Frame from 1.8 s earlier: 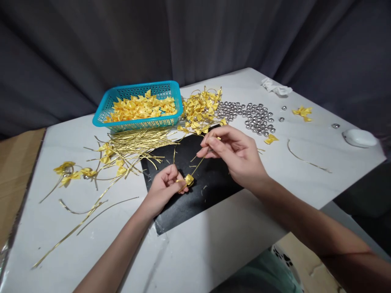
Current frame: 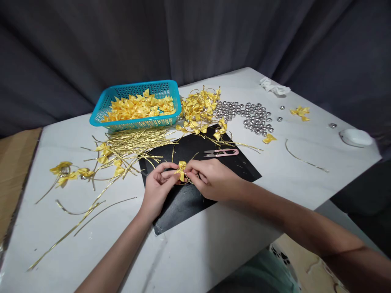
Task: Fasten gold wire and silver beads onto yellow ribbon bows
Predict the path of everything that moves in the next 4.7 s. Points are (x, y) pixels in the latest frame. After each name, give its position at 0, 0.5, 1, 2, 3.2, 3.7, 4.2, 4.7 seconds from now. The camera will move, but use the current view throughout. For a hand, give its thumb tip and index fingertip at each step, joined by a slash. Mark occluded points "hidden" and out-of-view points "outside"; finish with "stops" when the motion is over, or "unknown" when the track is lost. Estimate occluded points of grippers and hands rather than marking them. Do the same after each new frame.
left hand: (182, 172)/(177, 168) (182, 172)/(176, 167) (182, 172)/(176, 167) (181, 170)/(173, 164) (178, 171)/(171, 166) (178, 172)/(168, 169) (177, 171)/(166, 172) (176, 171)/(169, 168)

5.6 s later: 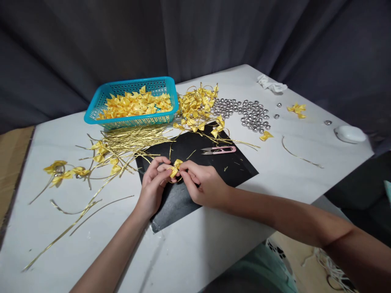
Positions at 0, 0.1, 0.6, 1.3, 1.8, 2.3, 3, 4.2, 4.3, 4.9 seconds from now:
left hand: (173, 169)/(169, 163) (174, 170)/(170, 163) (176, 171)/(174, 169) (176, 169)/(171, 165) stops

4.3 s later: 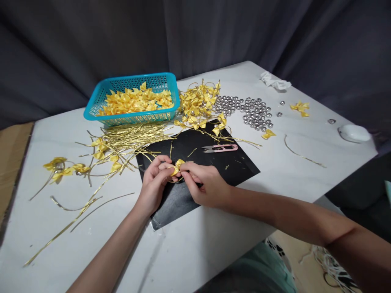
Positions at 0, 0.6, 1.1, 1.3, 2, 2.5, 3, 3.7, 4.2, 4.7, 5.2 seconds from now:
left hand: (176, 168)/(171, 162) (176, 168)/(170, 163) (176, 167)/(171, 163) (177, 167)/(168, 163) (179, 172)/(164, 172) (180, 170)/(164, 173) (179, 171)/(167, 170) stops

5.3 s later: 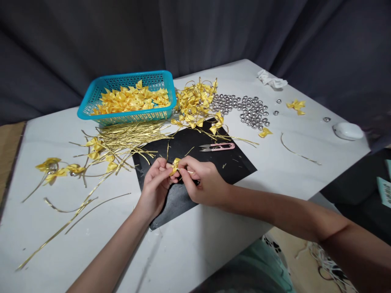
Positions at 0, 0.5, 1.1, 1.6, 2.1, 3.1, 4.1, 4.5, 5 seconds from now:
right hand: (183, 170)/(181, 175) (183, 169)/(182, 175) (182, 172)/(180, 173) (181, 172)/(178, 172) (181, 172)/(177, 171) (180, 173)/(177, 172) (179, 163)/(185, 167) (200, 170)/(199, 169) (208, 176)/(209, 182)

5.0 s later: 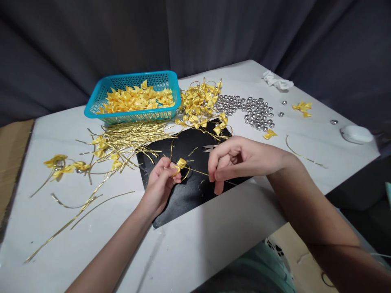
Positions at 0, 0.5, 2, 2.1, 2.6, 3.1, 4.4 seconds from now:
right hand: (213, 176)/(215, 183) (199, 167)/(197, 169) (191, 166)/(191, 175) (191, 164)/(189, 170) (192, 167)/(194, 175) (191, 167)/(194, 176) (185, 177)/(179, 175)

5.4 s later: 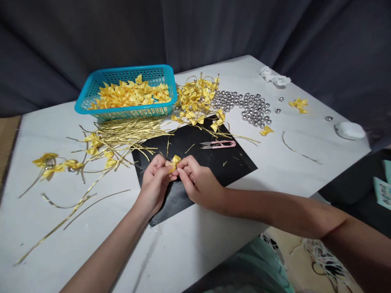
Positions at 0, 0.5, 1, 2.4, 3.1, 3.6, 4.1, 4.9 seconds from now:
yellow ribbon bow with gold wire: (175, 163) (179, 163) (179, 164) (173, 167) (180, 176) (181, 176) (187, 175) (187, 174)
left hand: (175, 166)/(161, 170) (179, 167)/(165, 169) (179, 167)/(167, 173) (173, 169)/(162, 168) (182, 174)/(171, 173) (183, 172)/(169, 173) (190, 176)/(173, 175) (189, 175)/(175, 174)
right hand: (181, 170)/(179, 171) (185, 172)/(185, 171) (185, 171)/(183, 171) (177, 172)/(175, 171) (174, 170)/(175, 170) (175, 165)/(178, 168) (184, 149)/(188, 153) (196, 135)/(201, 136)

